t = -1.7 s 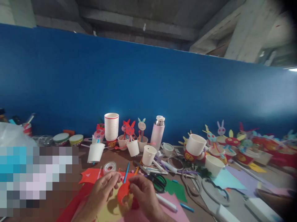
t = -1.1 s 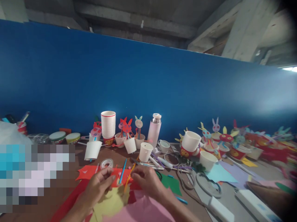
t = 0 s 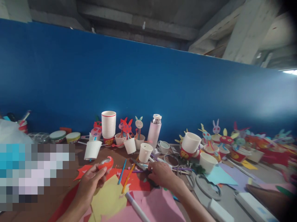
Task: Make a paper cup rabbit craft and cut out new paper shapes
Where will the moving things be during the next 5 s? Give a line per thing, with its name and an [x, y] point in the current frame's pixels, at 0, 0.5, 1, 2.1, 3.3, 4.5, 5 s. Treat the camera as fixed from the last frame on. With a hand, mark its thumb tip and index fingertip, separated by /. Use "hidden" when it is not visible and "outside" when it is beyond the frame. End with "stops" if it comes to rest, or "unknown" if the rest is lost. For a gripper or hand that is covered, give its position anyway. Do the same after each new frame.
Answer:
orange crescent paper cutout: [106, 164] [94, 157] [101, 161] hidden [111, 202] stops
clear tape roll: [106, 164] [106, 164] [106, 164] [107, 165] [114, 185] [110, 205] [107, 196]
left hand: [108, 167]/[105, 170] [97, 160]/[93, 161] [101, 162]/[99, 163] [108, 165]/[109, 161] [107, 191]/[114, 166] [102, 215]/[116, 186] [100, 204]/[108, 178]
right hand: [152, 176]/[150, 171] [152, 177]/[149, 169] [153, 175]/[150, 172] [121, 195]/[121, 196] [129, 189]/[127, 192] [129, 188]/[126, 191] [130, 188]/[125, 190]

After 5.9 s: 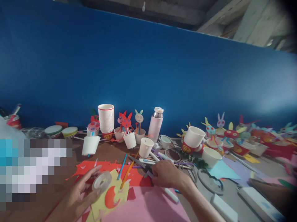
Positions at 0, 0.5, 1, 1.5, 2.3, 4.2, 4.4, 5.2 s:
clear tape roll: [102, 183] [102, 179] [97, 173] [97, 173] [105, 184] [99, 178] stops
small clear plastic ring: hidden hidden hidden outside outside hidden hidden [106, 199]
left hand: [99, 185]/[99, 168] [99, 181]/[98, 166] [95, 175]/[93, 164] [94, 175]/[92, 161] [102, 189]/[105, 170] unknown
right hand: [158, 178]/[157, 179] [149, 166]/[149, 168] [135, 180]/[129, 180] [134, 185]/[131, 187] [130, 182]/[132, 184] [127, 185]/[128, 187] [127, 184]/[128, 187] [127, 181]/[127, 184]

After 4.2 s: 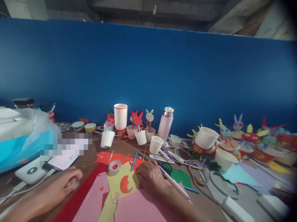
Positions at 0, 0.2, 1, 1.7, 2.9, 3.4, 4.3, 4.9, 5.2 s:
right hand: [139, 175]/[140, 177] [139, 174]/[140, 176] [139, 171]/[139, 174] [140, 171]/[139, 173] [139, 172]/[139, 175] [146, 162]/[143, 162] [157, 159]/[154, 162] [160, 155]/[158, 158] [164, 158]/[163, 160]

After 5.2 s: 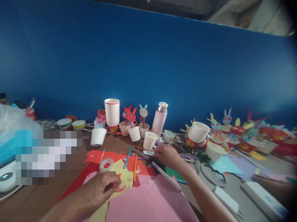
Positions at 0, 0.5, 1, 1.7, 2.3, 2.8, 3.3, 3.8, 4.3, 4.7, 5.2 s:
white marker pen: [167, 176] [168, 178] [154, 171] [146, 156] [134, 163] [127, 171] [119, 178] [134, 153] [135, 155] [141, 152] [150, 148]
lavender marker cap: [155, 165] [149, 160] [141, 154] [140, 152] [130, 161] [121, 170] [111, 178] [98, 161] [93, 173] hidden hidden
left hand: [119, 183]/[119, 194] [118, 183]/[118, 193] [118, 182]/[118, 193] [119, 181]/[121, 191] [119, 182]/[124, 187] [118, 170]/[116, 180] [120, 175]/[117, 188] [92, 154]/[88, 168] [95, 170]/[101, 164] [118, 184]/[120, 184] [119, 183]/[120, 189]
right hand: [158, 154]/[157, 156] [157, 167]/[158, 167] [146, 154]/[144, 158] [145, 155]/[142, 158] [136, 164]/[134, 167] [129, 173]/[126, 175] [120, 181]/[125, 183] [138, 156]/[138, 160] [136, 161]/[130, 153] [139, 158]/[139, 149] [141, 150]/[137, 157]

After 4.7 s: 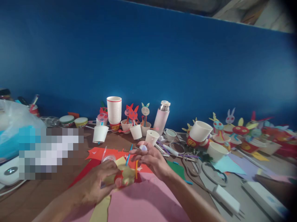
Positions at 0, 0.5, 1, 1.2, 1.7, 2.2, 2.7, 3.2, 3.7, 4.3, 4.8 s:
white marker pen: [143, 149] [152, 146] [139, 159] [138, 161] [135, 178] [132, 182] [132, 186] [135, 180] [136, 175] [138, 164] [129, 156]
left hand: [120, 180]/[122, 181] [122, 180]/[123, 185] [120, 180]/[123, 184] [119, 181]/[122, 186] [122, 182]/[119, 189] [121, 182]/[122, 189] [122, 182]/[120, 188] [123, 183]/[120, 190] [122, 182]/[121, 190] [121, 182]/[122, 188] [122, 182]/[113, 195]
right hand: [142, 155]/[141, 146] [143, 148]/[139, 154] [132, 161]/[134, 166] [135, 159]/[133, 169] [133, 186]/[128, 182] [128, 189]/[125, 185] [127, 192]/[124, 187] [131, 186]/[128, 183] [130, 183]/[128, 181] [133, 169]/[132, 170] [127, 154]/[129, 161]

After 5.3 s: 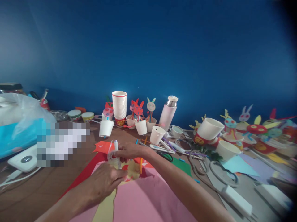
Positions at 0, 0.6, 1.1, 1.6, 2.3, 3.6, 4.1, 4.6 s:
white marker pen: [117, 152] [112, 153] [117, 153] [125, 153] [137, 158] [138, 160] [144, 154] [152, 145]
left hand: [126, 176]/[121, 186] [126, 175]/[123, 186] [128, 176]/[120, 187] [128, 175]/[123, 186] [125, 176]/[124, 184] [127, 176]/[122, 187] [127, 175]/[124, 183] [118, 166]/[121, 162]
right hand: [112, 156]/[120, 161] [112, 161]/[118, 165] [114, 158]/[121, 163] [124, 155]/[127, 163] [136, 158]/[137, 167] [138, 159]/[137, 167] [144, 151]/[143, 160] [149, 147]/[147, 154]

